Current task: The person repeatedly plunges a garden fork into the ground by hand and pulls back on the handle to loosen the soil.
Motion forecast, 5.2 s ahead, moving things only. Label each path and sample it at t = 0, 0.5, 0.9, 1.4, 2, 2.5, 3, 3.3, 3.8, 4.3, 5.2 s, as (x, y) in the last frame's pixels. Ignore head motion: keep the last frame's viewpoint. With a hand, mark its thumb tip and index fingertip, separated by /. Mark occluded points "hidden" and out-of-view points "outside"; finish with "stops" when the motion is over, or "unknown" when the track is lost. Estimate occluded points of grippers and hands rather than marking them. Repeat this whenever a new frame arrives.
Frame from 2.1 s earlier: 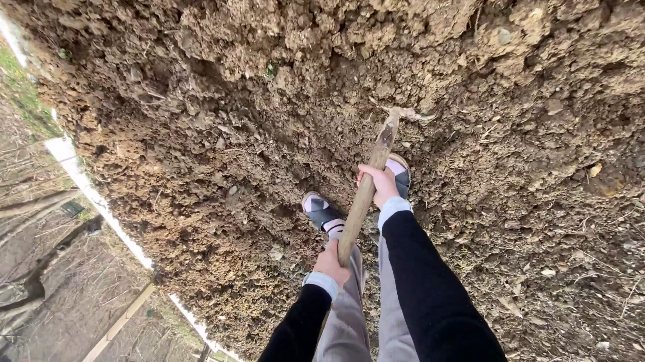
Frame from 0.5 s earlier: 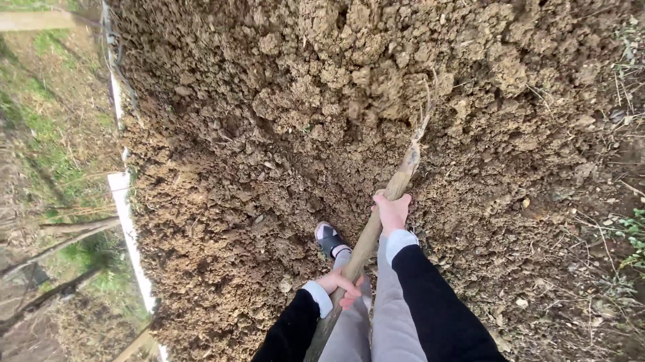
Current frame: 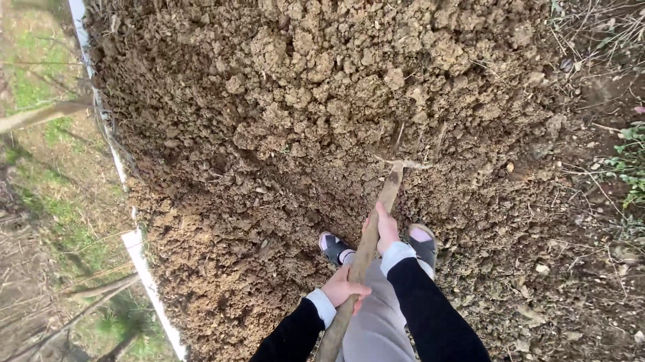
wooden-handled garden fork: (369, 239) (415, 255) (451, 231) (461, 209) (439, 198) (421, 218) (420, 227) (433, 228) (424, 203) (459, 228) (507, 234)
left hand: (373, 292)/(367, 286) (433, 298)/(414, 284) (484, 269)/(469, 266) (491, 239)/(484, 237) (470, 232)/(451, 225) (430, 268)/(412, 251) (424, 276)/(408, 263) (436, 283)/(428, 272) (436, 257)/(432, 249) (464, 291)/(450, 279) (533, 282)/(510, 270)
right hand: (378, 202)/(373, 212) (418, 216)/(415, 231) (442, 198)/(438, 214) (450, 172)/(447, 187) (431, 170)/(431, 183) (411, 200)/(416, 204) (413, 207)/(416, 211) (425, 209)/(430, 210) (418, 183)/(431, 176) (455, 211)/(456, 210) (495, 205)/(494, 212)

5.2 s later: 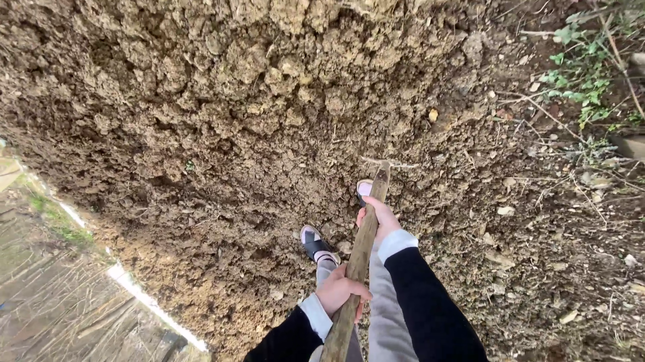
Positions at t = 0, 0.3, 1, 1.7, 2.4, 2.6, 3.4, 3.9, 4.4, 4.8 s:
wooden-handled garden fork: (366, 233) (369, 216) (368, 211) (381, 193) (380, 196) (371, 204) (362, 204) (334, 215) (294, 274) (287, 277)
left hand: (373, 296)/(358, 281) (377, 270)/(361, 268) (376, 260)/(362, 260) (392, 237)/(384, 243) (388, 260)/(380, 240) (372, 267)/(368, 243) (352, 268)/(351, 257) (334, 285)/(320, 282) (288, 355)/(286, 341) (292, 334)/(279, 323)
right hand: (362, 195)/(367, 201) (363, 181)/(366, 185) (362, 178)/(367, 180) (374, 168)/(379, 170) (372, 178)/(374, 185) (363, 180)/(367, 186) (355, 186)/(364, 182) (329, 186)/(348, 179) (297, 243)/(303, 248) (286, 242)/(291, 245)

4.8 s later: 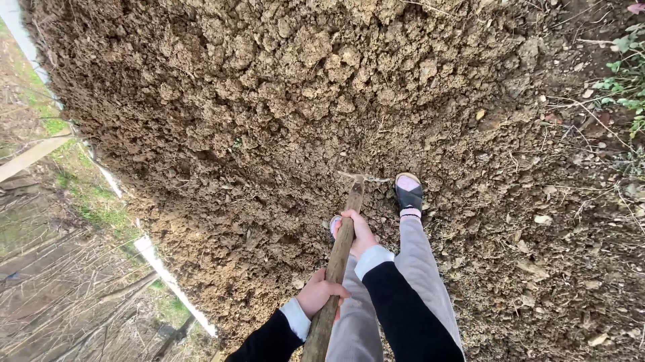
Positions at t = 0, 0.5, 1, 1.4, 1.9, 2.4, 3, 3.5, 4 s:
wooden-handled garden fork: (343, 243) (348, 228) (351, 205) (351, 194) (345, 204) (350, 206) (364, 221) (384, 205) (353, 224)
left hand: (349, 294)/(334, 284) (356, 263)/(349, 255) (364, 227)/(357, 223) (360, 219)/(353, 215) (356, 245)/(347, 232) (353, 260)/(347, 245) (368, 280)/(357, 263) (380, 264)/(380, 254) (350, 298)/(349, 289)
right hand: (340, 213)/(345, 217) (340, 201)/(346, 210) (344, 181)/(347, 189) (344, 175)/(346, 181) (339, 188)/(342, 192) (343, 187)/(347, 192) (356, 205)/(360, 209) (379, 177)/(405, 167) (344, 200)/(363, 193)

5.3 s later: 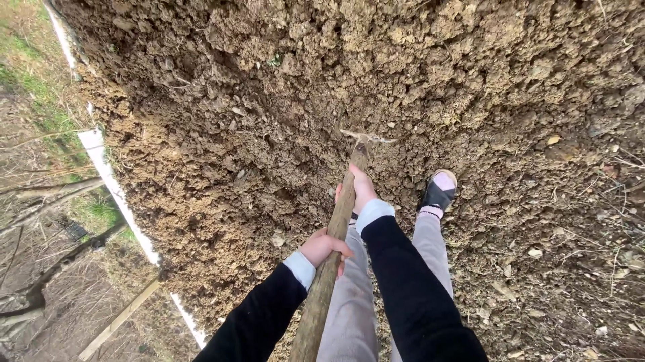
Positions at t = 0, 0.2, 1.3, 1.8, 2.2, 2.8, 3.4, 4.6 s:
wooden-handled garden fork: (342, 213) (340, 203) (346, 181) (348, 184) (351, 183) (350, 188) (378, 190) (285, 222)
left hand: (351, 253)/(343, 243) (350, 240)/(342, 235) (349, 222)/(342, 209) (350, 235)/(344, 218) (344, 236)/(336, 222) (341, 246)/(335, 233) (363, 252)/(364, 243) (291, 281)/(280, 264)
right hand: (346, 164)/(349, 176) (344, 156)/(348, 167) (346, 144)/(351, 155) (342, 156)/(348, 161) (345, 158)/(349, 161) (346, 167)/(348, 170) (371, 155)/(401, 155) (297, 180)/(286, 196)

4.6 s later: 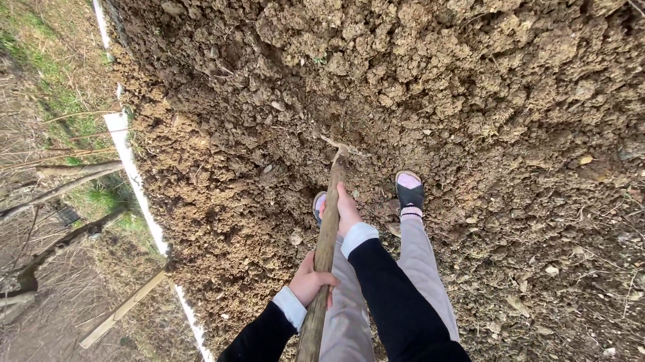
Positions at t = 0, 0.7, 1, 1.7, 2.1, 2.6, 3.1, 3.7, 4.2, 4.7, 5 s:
wooden-handled garden fork: (330, 221) (332, 192) (333, 176) (321, 166) (325, 171) (334, 181) (344, 195) (366, 208) (364, 228) (272, 244) (252, 234)
left hand: (339, 282)/(325, 264) (343, 230)/(334, 217) (345, 209)/(336, 198) (320, 204)/(319, 190) (322, 222)/(318, 208) (331, 228)/(322, 215) (346, 247)/(334, 230) (354, 271)/(352, 255) (354, 292)/(356, 283) (277, 306)/(275, 283) (260, 282)/(256, 261)
right hand: (340, 180)/(327, 196) (342, 145)/(336, 161) (340, 130)/(338, 146) (330, 124)/(330, 139) (321, 141)/(328, 147) (328, 155)/(332, 158) (337, 173)/(342, 177) (366, 175)/(381, 172) (365, 182)/(389, 177) (266, 210)/(273, 220) (250, 189)/(253, 203)

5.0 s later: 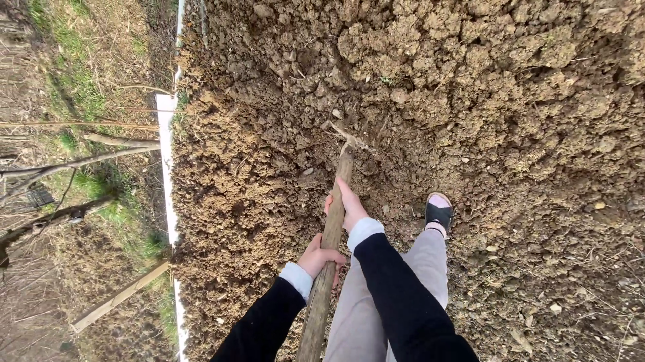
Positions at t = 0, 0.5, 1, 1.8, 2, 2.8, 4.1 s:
wooden-handled garden fork: (334, 219) (349, 189) (364, 167) (337, 148) (335, 157) (347, 167) (374, 171)
left hand: (346, 263)/(336, 245) (366, 216)/(355, 210) (385, 194)/(374, 189) (342, 185)/(336, 175) (335, 198)/(331, 187) (344, 215)/(334, 202) (361, 234)/(354, 231)
right hand: (336, 177)/(331, 192) (349, 145)/(347, 162) (358, 128)/(364, 142) (338, 119)/(339, 133) (335, 130)/(338, 143) (341, 146)/(344, 149) (376, 141)/(393, 142)

